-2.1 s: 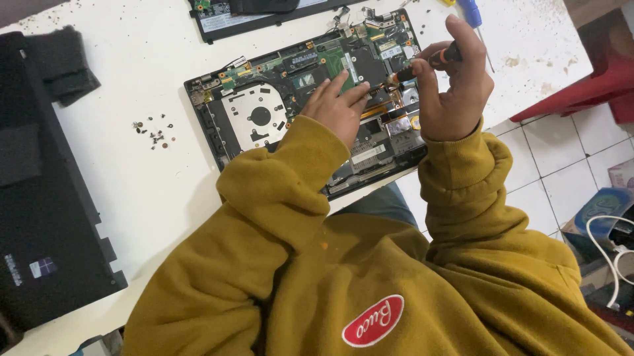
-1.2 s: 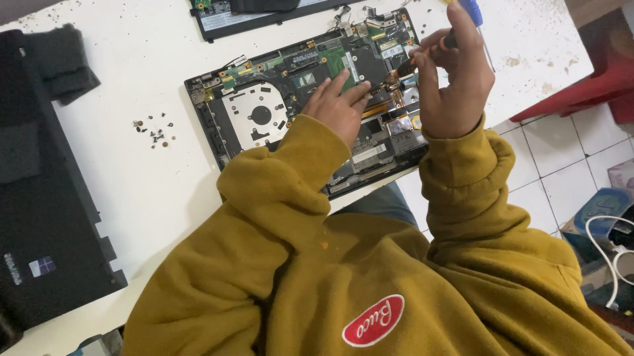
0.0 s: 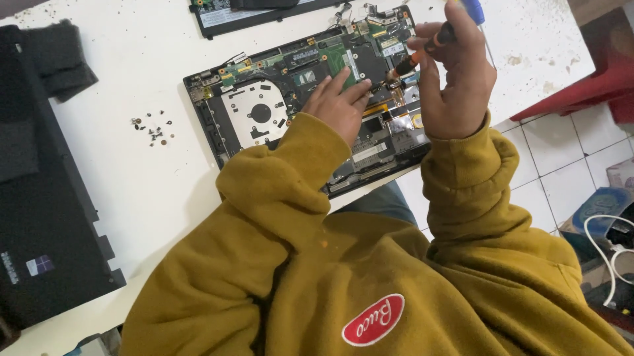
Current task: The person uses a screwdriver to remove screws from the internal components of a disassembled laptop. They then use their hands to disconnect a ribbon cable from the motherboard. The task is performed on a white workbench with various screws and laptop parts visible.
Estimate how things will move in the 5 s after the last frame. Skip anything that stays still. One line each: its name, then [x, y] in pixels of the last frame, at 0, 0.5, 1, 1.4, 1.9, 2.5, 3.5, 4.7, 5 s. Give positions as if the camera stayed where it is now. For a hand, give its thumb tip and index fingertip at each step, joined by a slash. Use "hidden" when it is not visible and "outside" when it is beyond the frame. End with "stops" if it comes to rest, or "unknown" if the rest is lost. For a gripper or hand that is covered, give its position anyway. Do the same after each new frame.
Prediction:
right hand: [432, 50]/[450, 12] [412, 50]/[452, 2] [402, 49]/[439, 1] [424, 49]/outside [400, 50]/[430, 10] [421, 49]/[426, 8] [413, 58]/[429, 10] [401, 49]/[420, 15] [400, 52]/[424, 16]

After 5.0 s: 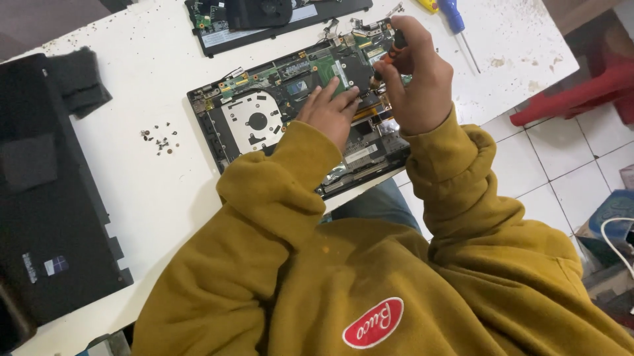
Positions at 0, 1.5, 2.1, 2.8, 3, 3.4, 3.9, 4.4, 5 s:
orange and black screwdriver: [389, 59] [511, 41] [499, 46] [438, 68] [435, 70] [435, 72] [432, 73] [431, 73] [437, 75]
left hand: [331, 132]/[357, 102] [340, 127]/[355, 106] [341, 126]/[354, 108] [357, 93]/[362, 87] [352, 91]/[355, 94] [350, 92]/[356, 96] [350, 97]/[357, 91] [354, 96]/[357, 91] [348, 93]/[353, 93]
right hand: [380, 59]/[396, 25] [512, 31]/[546, 33] [499, 40]/[530, 38] [437, 58]/[474, 47] [434, 60]/[471, 49] [434, 63]/[470, 53] [432, 64]/[469, 55] [432, 64]/[469, 57] [439, 67]/[478, 59]

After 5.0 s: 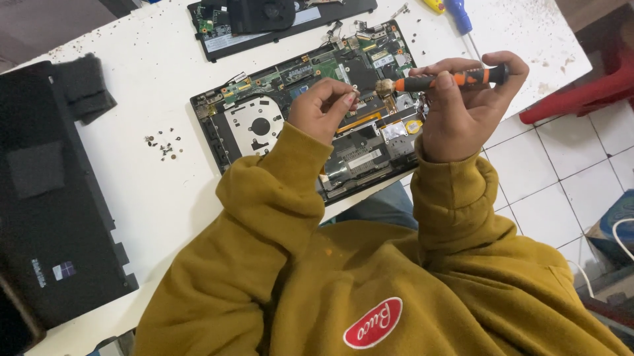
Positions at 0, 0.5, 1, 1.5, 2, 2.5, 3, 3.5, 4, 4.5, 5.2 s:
orange and black screwdriver: [442, 80] [440, 84] [441, 86] [437, 88] [435, 87] [445, 82] [438, 83] [387, 81] [318, 108] [304, 111] [291, 114]
left hand: [351, 96]/[356, 97] [355, 101]/[361, 98] [356, 101]/[363, 97] [354, 101]/[360, 95] [352, 98]/[358, 92] [339, 86]/[337, 89] [312, 74]/[316, 69] [276, 100]/[285, 91] [290, 117]/[273, 111] [293, 117]/[272, 113] [293, 119]/[271, 117]
right hand: [444, 71]/[485, 64] [439, 74]/[478, 60] [440, 75]/[480, 65] [434, 78]/[478, 71] [435, 76]/[476, 69] [446, 71]/[488, 66] [437, 73]/[480, 64] [373, 74]/[418, 35] [311, 106]/[322, 68] [300, 112]/[303, 77] [292, 108]/[284, 71]

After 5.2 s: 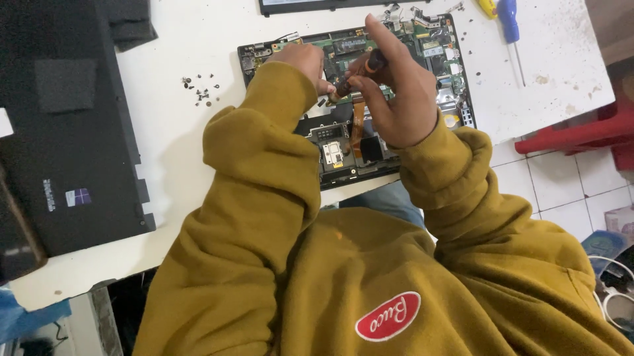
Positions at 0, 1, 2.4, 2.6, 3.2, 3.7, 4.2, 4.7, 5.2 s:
orange and black screwdriver: [359, 75] [348, 75] [346, 72] [346, 72] [340, 74] [336, 74] [343, 75] [533, 65] [493, 101]
left hand: [333, 92]/[311, 87] [331, 91]/[314, 80] [326, 90]/[314, 83] [328, 89]/[313, 85] [325, 91]/[313, 87] [317, 85]/[312, 91] [321, 85]/[314, 79] [337, 84]/[315, 71] [357, 106]/[347, 80]
right hand: [356, 72]/[372, 25] [336, 68]/[339, 27] [334, 73]/[335, 25] [340, 73]/[336, 40] [333, 73]/[334, 53] [339, 77]/[327, 53] [335, 76]/[346, 50] [544, 58]/[581, 43] [509, 86]/[523, 75]

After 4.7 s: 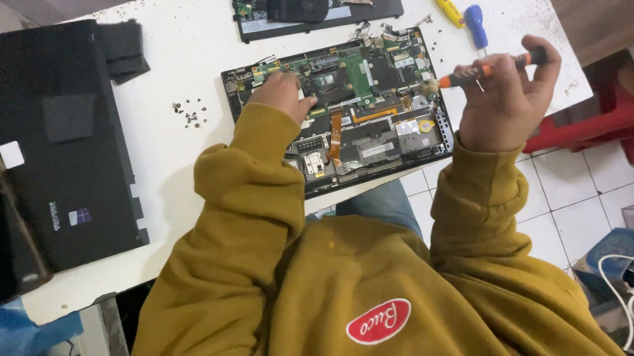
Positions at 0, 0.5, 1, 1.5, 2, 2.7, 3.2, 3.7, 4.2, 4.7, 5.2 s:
orange and black screwdriver: [485, 70] [462, 104] [477, 98] [426, 107] [431, 98] [423, 67] [412, 38] [409, 44] [458, 38] [524, 52] [486, 61]
left hand: [315, 100]/[295, 89] [334, 118]/[325, 95] [318, 108]/[312, 79] [310, 103]/[292, 86] [359, 90]/[374, 66] [352, 91]/[366, 60] [356, 70]/[368, 58] [361, 67]/[374, 50] [353, 71]/[376, 51] [361, 62]/[379, 45] [335, 95]/[345, 78]
right hand: [494, 63]/[525, 47] [474, 90]/[489, 79] [490, 79]/[504, 59] [429, 94]/[438, 66] [437, 83]/[446, 53] [421, 48]/[422, 24] [412, 17]/outside [408, 21]/[412, 4] [466, 20]/outside [542, 47]/[580, 38] [495, 79]/[490, 71]

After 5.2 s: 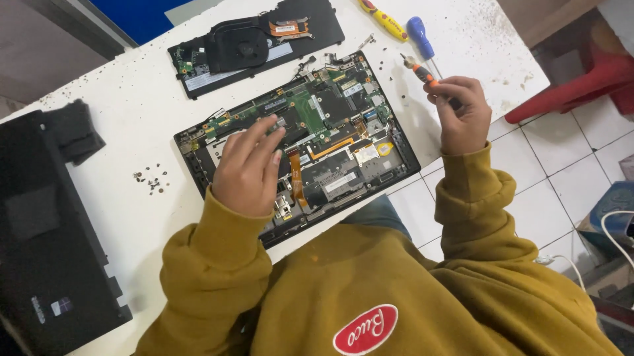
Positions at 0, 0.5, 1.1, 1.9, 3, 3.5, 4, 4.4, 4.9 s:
orange and black screwdriver: [428, 79] [409, 81] hidden hidden hidden hidden hidden hidden hidden
thin black laptop cable with connector: [330, 57] [330, 57] [324, 58] [332, 44] [316, 65] [323, 58] stops
left hand: [276, 151]/[283, 132] [264, 171]/[270, 154] [311, 119]/[304, 101] [312, 113]/[305, 93] [309, 61]/[318, 75] [300, 77]/[302, 84] [325, 108]/[295, 91] [318, 136]/[287, 97] [309, 146]/[276, 96]
right hand: [441, 95]/[433, 88] [417, 100]/[411, 91] [318, 53]/[338, 59] [337, 38]/[333, 35] [318, 69]/[321, 61] [319, 51]/[318, 51] stops

